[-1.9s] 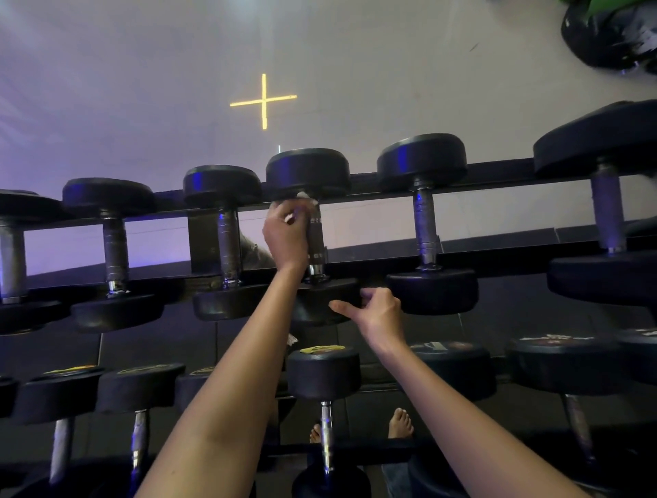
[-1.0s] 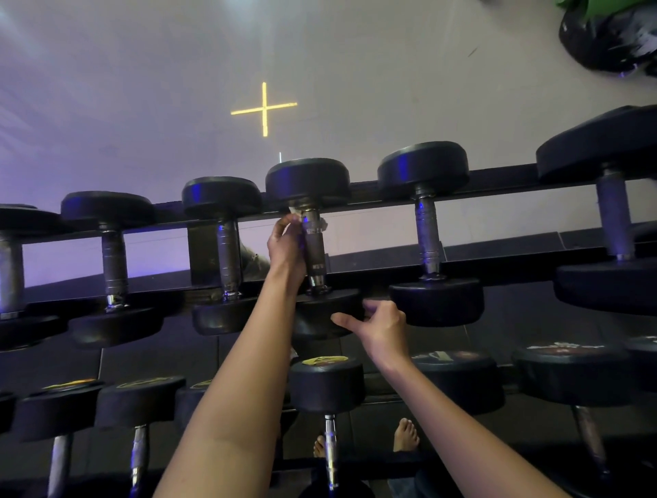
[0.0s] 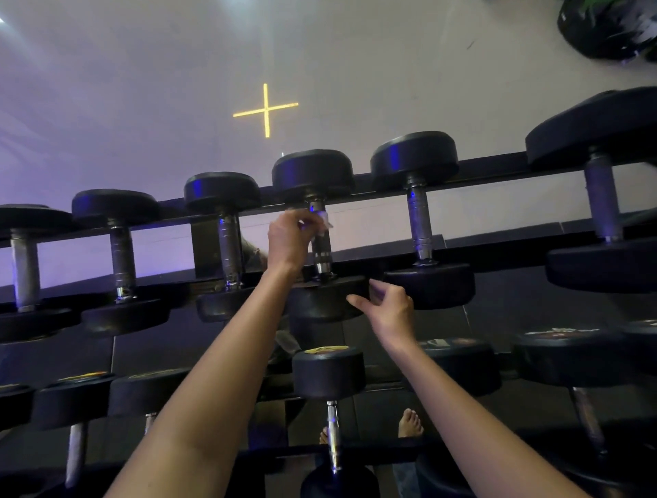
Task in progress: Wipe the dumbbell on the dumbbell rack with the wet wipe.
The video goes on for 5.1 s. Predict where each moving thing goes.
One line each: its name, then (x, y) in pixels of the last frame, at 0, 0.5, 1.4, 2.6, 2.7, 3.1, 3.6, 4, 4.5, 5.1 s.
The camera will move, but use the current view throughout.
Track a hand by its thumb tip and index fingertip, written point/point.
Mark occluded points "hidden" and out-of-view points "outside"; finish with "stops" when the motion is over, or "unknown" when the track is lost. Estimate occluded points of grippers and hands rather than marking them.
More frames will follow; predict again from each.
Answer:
white wet wipe: (321, 221) (326, 209) (317, 211) (316, 237) (321, 256) (321, 260) (302, 222) (303, 233) (304, 248) (305, 267)
medium black dumbbell with chrome handle: (320, 237) (327, 235) (329, 235) (302, 238) stops
left hand: (317, 230)/(327, 230) (318, 221)/(325, 219) (319, 220)/(315, 215) (315, 240)/(309, 240) (323, 258)/(310, 260) (308, 273)/(319, 267) (305, 229)/(302, 226) (289, 218)/(295, 218) (289, 236)/(301, 245) (309, 249)/(309, 250)
right hand: (343, 298)/(369, 282) (331, 300)/(375, 277) (338, 302)/(377, 276) (312, 304)/(342, 279) (314, 304)/(339, 282) (312, 303)/(339, 282) (316, 305)/(348, 279) (320, 305)/(349, 278) (319, 305)/(349, 279) (343, 290)/(355, 286)

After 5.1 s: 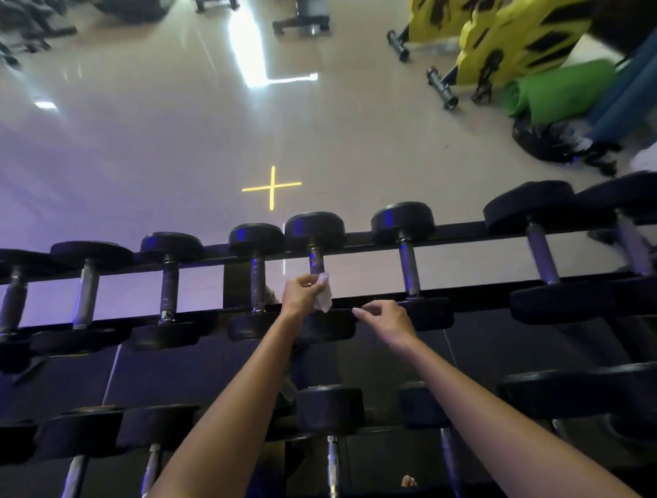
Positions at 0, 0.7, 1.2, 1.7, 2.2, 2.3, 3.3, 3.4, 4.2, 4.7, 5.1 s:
white wet wipe: (322, 293) (403, 302) (423, 276) (422, 280) (421, 284) (418, 288) (406, 288) (406, 289) (412, 236) (393, 241) (406, 239)
left hand: (327, 278)/(325, 280) (407, 287)/(400, 291) (424, 278)/(426, 278) (424, 293)/(423, 295) (430, 292)/(427, 293) (421, 293)/(420, 292) (409, 293)/(408, 292) (409, 293)/(407, 291) (413, 244)/(411, 240) (394, 250)/(398, 244) (417, 260)/(419, 250)
right hand: (352, 307)/(361, 308) (455, 316)/(455, 312) (447, 310)/(450, 297) (433, 312)/(446, 306) (434, 311)/(447, 297) stops

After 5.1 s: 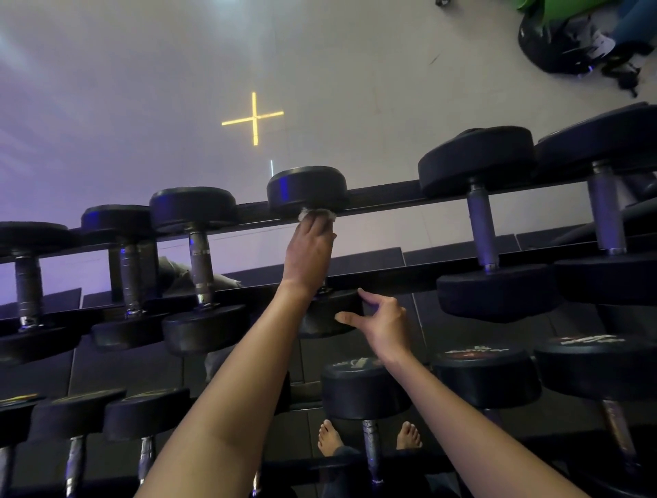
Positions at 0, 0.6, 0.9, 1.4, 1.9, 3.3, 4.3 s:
white wet wipe: (315, 214) (296, 217) (300, 215) (319, 216) (305, 249) (340, 256) (326, 246)
medium black dumbbell with chrome handle: (315, 252) (315, 252) (315, 252) (315, 252) (318, 251) (352, 245) (327, 249)
left hand: (329, 241)/(331, 228) (301, 215)/(300, 224) (306, 216)/(303, 221) (328, 238)/(329, 223) (311, 245)/(311, 247) (347, 253)/(345, 255) (324, 245)/(326, 243)
right hand: (332, 313)/(359, 287) (332, 313)/(358, 288) (333, 314)/(358, 288) (332, 314)/(359, 288) (338, 315)/(359, 289) (388, 304)/(397, 291) (362, 302)/(361, 297)

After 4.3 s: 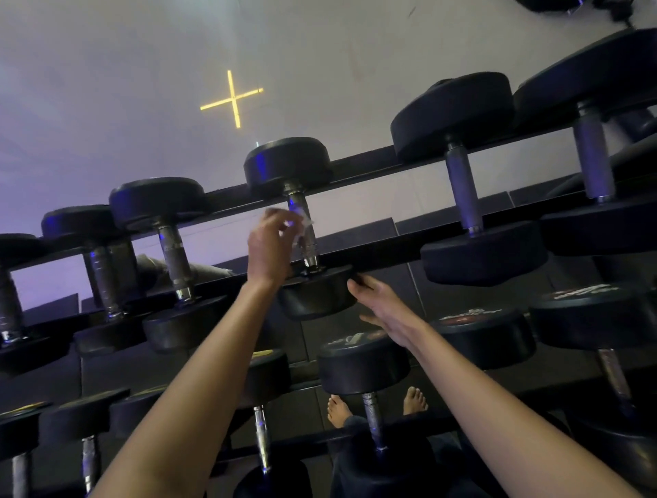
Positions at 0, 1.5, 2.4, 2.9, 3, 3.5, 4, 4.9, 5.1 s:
white wet wipe: (302, 226) (288, 219) (311, 243) (325, 259) (350, 264) (460, 265) (481, 260) (487, 213) (479, 216)
medium black dumbbell with chrome handle: (304, 229) (285, 234) stops
left hand: (299, 226)/(302, 223) (285, 228)/(291, 222) (280, 236)/(287, 240) (332, 242)/(332, 242) (362, 245)/(361, 252) (468, 246)/(472, 254) (491, 240)/(474, 241) (475, 228)/(485, 224) (479, 217)/(484, 214)
right hand: (344, 281)/(345, 275) (312, 297)/(322, 279) (318, 293)/(329, 281) (358, 295)/(369, 293) (390, 298)/(400, 297) (525, 280)/(521, 276) (551, 266)/(539, 262) (511, 248)/(523, 218) (510, 247)/(522, 215)

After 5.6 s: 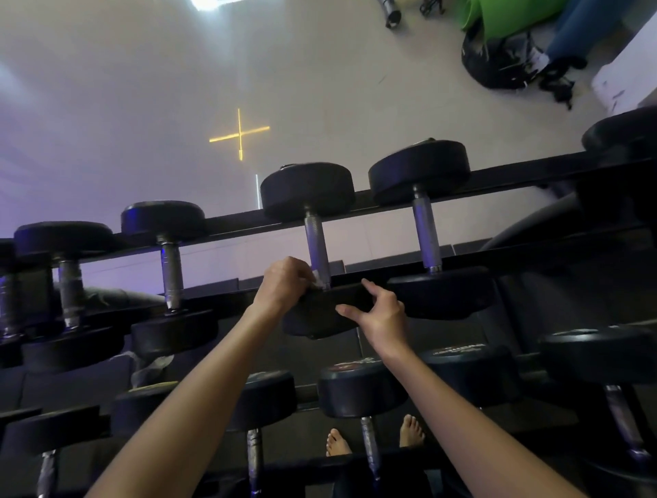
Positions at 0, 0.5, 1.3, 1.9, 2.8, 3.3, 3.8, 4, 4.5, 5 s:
white wet wipe: (313, 278) (308, 281) (305, 284) (310, 256) (317, 213) (300, 220) (310, 212) (323, 225) (319, 252) (312, 263)
left hand: (308, 279)/(314, 281) (311, 283)/(310, 273) (310, 284)/(306, 276) (336, 270)/(339, 268) (317, 222)/(316, 216) (303, 231)/(302, 227) (319, 238)/(327, 235) (317, 233)/(323, 228) (322, 252)/(323, 252) (316, 269)/(312, 269)

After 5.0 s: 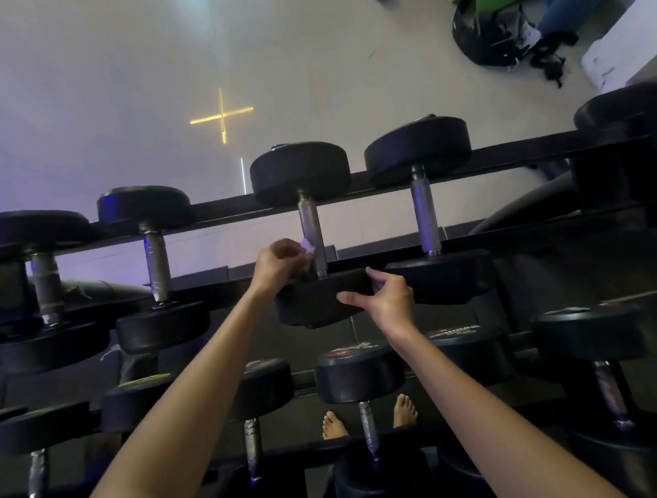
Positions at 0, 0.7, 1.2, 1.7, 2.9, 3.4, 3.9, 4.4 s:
white wet wipe: (307, 249) (301, 243) (297, 237) (324, 227) (319, 234) (297, 211) (320, 241) hidden
left hand: (312, 256)/(307, 256) (303, 241)/(312, 245) (297, 229)/(301, 232) (323, 228)/(320, 232) (307, 248)/(326, 239) (302, 216)/(300, 216) (303, 246)/(317, 243) (295, 227)/(304, 224)

